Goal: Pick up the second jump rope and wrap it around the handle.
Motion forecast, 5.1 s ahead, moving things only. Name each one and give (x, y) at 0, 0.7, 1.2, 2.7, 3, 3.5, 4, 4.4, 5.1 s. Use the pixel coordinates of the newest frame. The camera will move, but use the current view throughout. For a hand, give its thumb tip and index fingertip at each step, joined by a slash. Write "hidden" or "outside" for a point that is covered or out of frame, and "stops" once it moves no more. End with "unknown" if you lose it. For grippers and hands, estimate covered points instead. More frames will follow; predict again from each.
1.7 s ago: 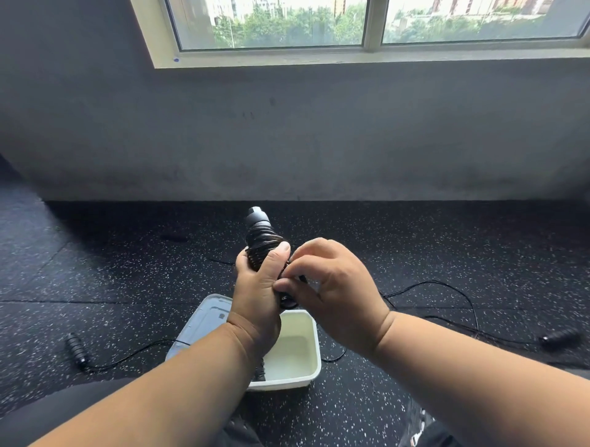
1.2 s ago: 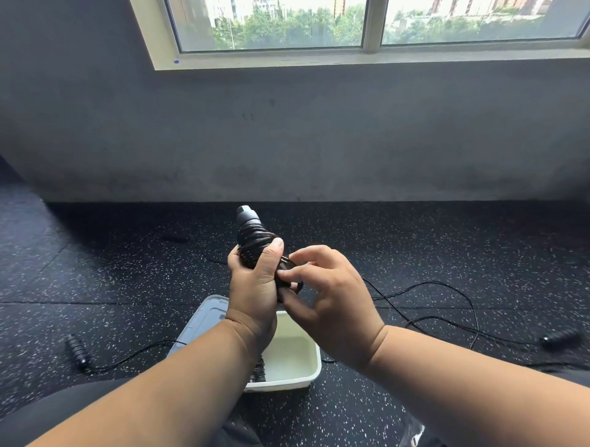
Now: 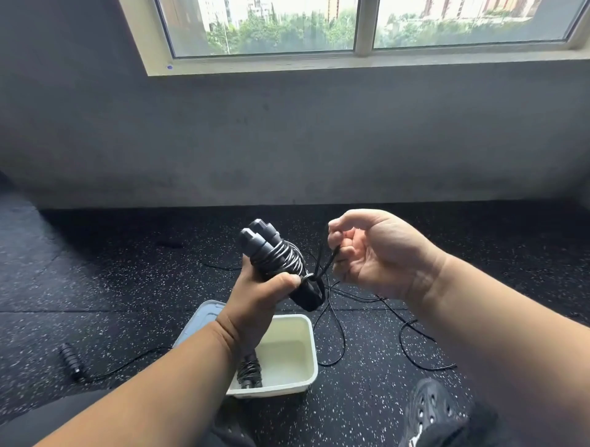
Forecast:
black jump rope with grey-tipped handles: (281, 264) (277, 269) (278, 267) (271, 263) (275, 260) (271, 258) (282, 250) (287, 259) (291, 253)
left hand: (299, 283)/(284, 238) (287, 281)/(282, 241) (289, 278)/(281, 241) (257, 244)/(274, 247) (267, 252)/(280, 245) (264, 249)/(288, 249) (287, 255)/(265, 232) (278, 254)/(277, 250) (274, 248)/(276, 252)
right hand: (330, 232)/(330, 229) (302, 244)/(295, 245) (305, 253)/(305, 258) (288, 268)/(285, 259) (289, 270)/(289, 256) (283, 262)/(283, 248) (298, 257)/(303, 248) (295, 263)/(299, 254) (294, 260)/(298, 258)

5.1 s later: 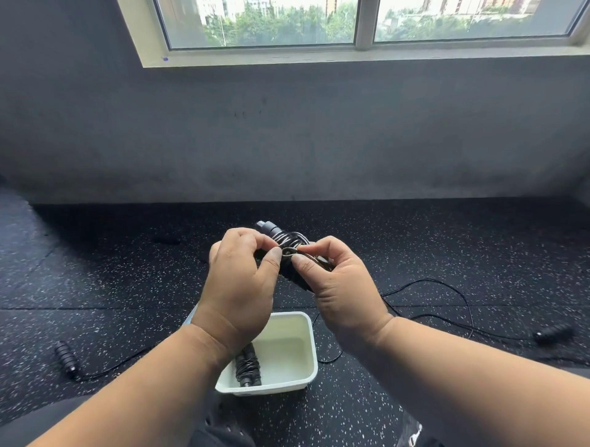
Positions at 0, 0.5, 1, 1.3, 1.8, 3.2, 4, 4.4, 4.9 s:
black jump rope with grey-tipped handles: (291, 251) (291, 259) (287, 249) (292, 246) (285, 248) (266, 280) (271, 286) (280, 289) (279, 291)
left hand: (274, 245)/(276, 250) (281, 262)/(278, 261) (270, 255)/(269, 256) (281, 254)/(277, 252) (266, 250)/(269, 243) (278, 311)/(285, 241) (289, 310)/(281, 282) (304, 316)/(299, 272) (301, 316)/(297, 286)
right hand: (295, 258)/(299, 255) (292, 269)/(301, 270) (279, 263)/(290, 262) (288, 258)/(297, 258) (292, 259)/(302, 260) (284, 270)/(297, 270) (288, 260)/(281, 270) (303, 249)/(274, 244) (295, 264)/(285, 277)

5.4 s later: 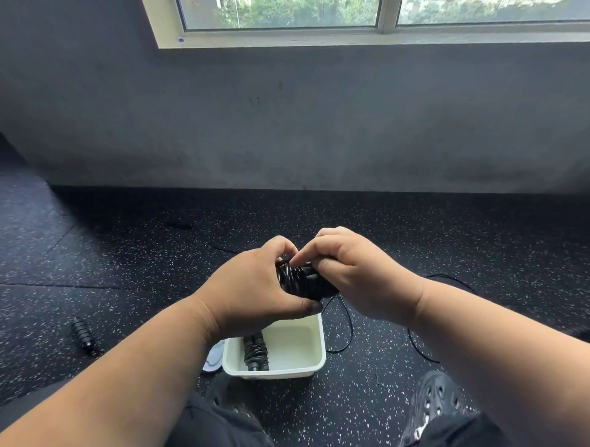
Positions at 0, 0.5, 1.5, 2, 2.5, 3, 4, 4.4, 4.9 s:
black jump rope with grey-tipped handles: (295, 278) (293, 275) (290, 272) (291, 275) (291, 281) (289, 293) (283, 275) (285, 280) (288, 283)
left hand: (320, 307)/(298, 265) (317, 302)/(295, 259) (314, 299)/(290, 261) (319, 307)/(285, 257) (314, 312)/(279, 263) (312, 327)/(292, 231) (306, 306)/(283, 229) (306, 309)/(284, 234) (308, 315)/(287, 238)
right hand: (318, 260)/(293, 267) (313, 247)/(293, 235) (314, 244)/(291, 211) (308, 251)/(288, 243) (302, 283)/(285, 272) (295, 281)/(272, 274) (301, 262)/(281, 263) (310, 281)/(287, 276) (306, 280)/(294, 283)

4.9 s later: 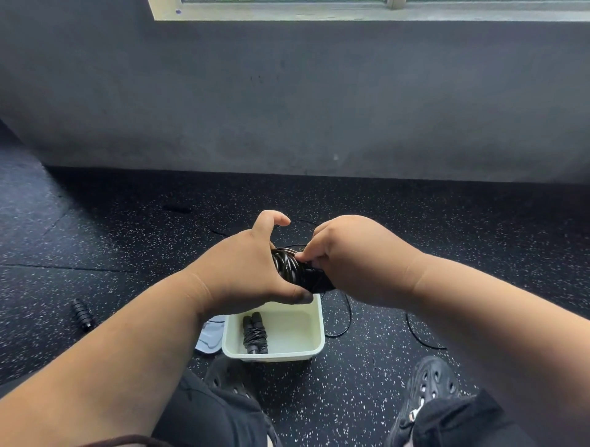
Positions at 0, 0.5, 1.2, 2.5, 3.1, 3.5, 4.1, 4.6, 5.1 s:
black jump rope with grey-tipped handles: (290, 267) (291, 263) (293, 258) (294, 242) (297, 243) (296, 241) (304, 247) (307, 245) (301, 253)
left hand: (311, 299)/(290, 222) (312, 296)/(289, 223) (316, 289)/(293, 223) (318, 261)/(305, 209) (319, 258)/(305, 210) (319, 258)/(303, 208) (323, 265)/(307, 230) (322, 266)/(306, 230) (319, 272)/(305, 234)
right hand: (310, 265)/(297, 267) (310, 255)/(310, 249) (307, 253)/(305, 251) (303, 227)/(301, 221) (319, 208)/(302, 225) (309, 214)/(291, 214) (310, 230)/(311, 211) (325, 219)/(296, 217) (315, 236)/(301, 226)

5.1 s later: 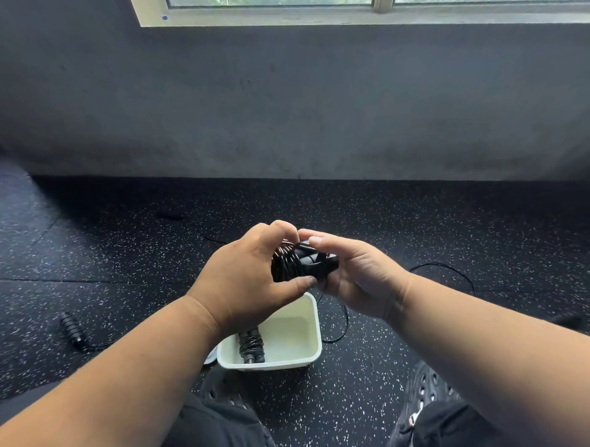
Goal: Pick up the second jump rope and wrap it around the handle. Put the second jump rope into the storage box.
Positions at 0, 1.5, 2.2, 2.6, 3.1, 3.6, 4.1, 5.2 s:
black jump rope with grey-tipped handles: (293, 262) (304, 266) (299, 284) (283, 275) (297, 273) (290, 270) (283, 267) (259, 303)
left hand: (312, 282)/(296, 243) (297, 258)/(287, 256) (289, 276)/(279, 273) (288, 311)/(285, 260) (307, 303)/(298, 234) (287, 303)/(288, 226) (289, 265)/(282, 265) (264, 295)/(265, 301)
right hand: (307, 244)/(293, 234) (296, 258)/(308, 237) (287, 281)/(304, 255) (298, 266)/(310, 241) (307, 264)/(307, 236) (309, 242)/(301, 251) (292, 269)/(291, 270) (304, 303)/(304, 305)

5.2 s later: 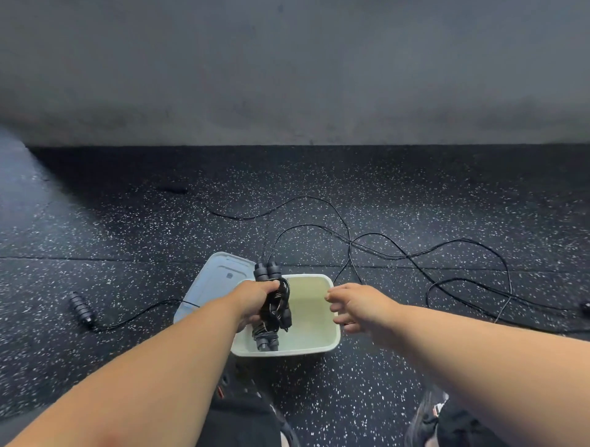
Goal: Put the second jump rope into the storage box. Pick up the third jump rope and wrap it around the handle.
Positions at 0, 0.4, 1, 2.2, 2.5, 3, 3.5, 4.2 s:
black jump rope with grey-tipped handles: (274, 297) (293, 321) (296, 317) (295, 332) stops
black jump rope with dark handles: (356, 272) (356, 272) (356, 272) (306, 186) (349, 142) (331, 157) (448, 220) (446, 256)
left hand: (278, 285)/(280, 291) (298, 311)/(288, 326) (288, 317)/(284, 312) (360, 237)/(298, 178) (407, 236)/(397, 210) (297, 86)/(322, 118) (479, 161)/(473, 184) (368, 143)/(383, 179)
right hand: (325, 297)/(325, 299) (364, 306)/(360, 309) (377, 308)/(375, 296) (336, 175)/(331, 184) (397, 71)/(399, 79) (382, 228)/(380, 249) (453, 72)/(438, 103) (439, 133)/(440, 196)

